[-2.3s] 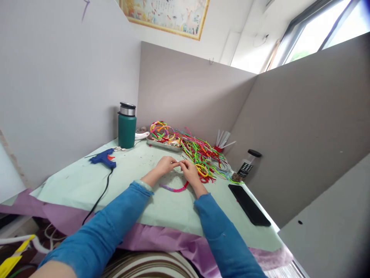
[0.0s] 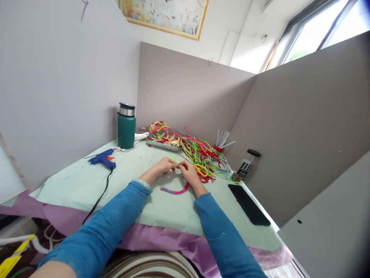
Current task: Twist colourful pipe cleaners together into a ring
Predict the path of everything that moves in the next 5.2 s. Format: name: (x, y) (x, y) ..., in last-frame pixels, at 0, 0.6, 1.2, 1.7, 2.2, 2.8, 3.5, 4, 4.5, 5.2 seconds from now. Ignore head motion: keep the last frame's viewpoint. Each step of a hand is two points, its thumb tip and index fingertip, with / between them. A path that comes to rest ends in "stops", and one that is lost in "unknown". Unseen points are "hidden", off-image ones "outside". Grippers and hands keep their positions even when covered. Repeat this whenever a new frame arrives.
left hand: (180, 165)/(176, 170) (179, 170)/(177, 174) (182, 172)/(177, 175) (182, 172)/(177, 176) (182, 176)/(178, 179) (182, 176)/(177, 179) (181, 169)/(176, 173) (180, 164)/(175, 170) (177, 163)/(176, 164) (178, 163)/(181, 161)
right hand: (181, 166)/(179, 167) (178, 166)/(178, 167) (187, 160)/(186, 162) (188, 159)/(190, 160) (192, 158)/(192, 159) (189, 158)/(188, 158) (184, 160)/(183, 162) (178, 165)/(179, 167) (180, 165)/(181, 166) (182, 163)/(184, 165)

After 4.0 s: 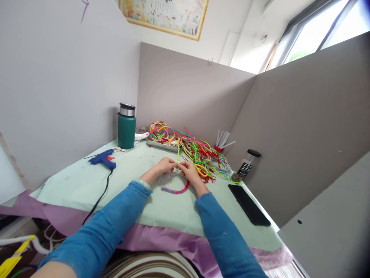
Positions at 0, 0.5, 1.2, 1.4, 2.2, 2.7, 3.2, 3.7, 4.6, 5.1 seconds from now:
left hand: (180, 164)/(176, 170) (177, 163)/(177, 164) (178, 163)/(181, 161) (178, 163)/(180, 162) (179, 163)/(179, 165) (181, 163)/(177, 170) stops

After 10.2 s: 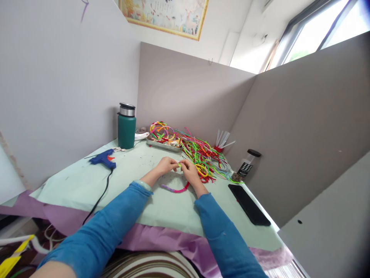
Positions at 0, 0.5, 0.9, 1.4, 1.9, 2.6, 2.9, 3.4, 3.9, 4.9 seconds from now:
left hand: (179, 165)/(177, 170) (179, 165)/(176, 171) (181, 166)/(176, 172) (180, 166)/(178, 172) (181, 166)/(180, 165) (179, 166)/(183, 165) (179, 166)/(182, 164) (178, 166)/(182, 164) (178, 166)/(180, 165) (179, 167)/(179, 168)
right hand: (182, 164)/(179, 164) (179, 165)/(179, 165) (180, 164)/(181, 169) (183, 162)/(183, 169) stops

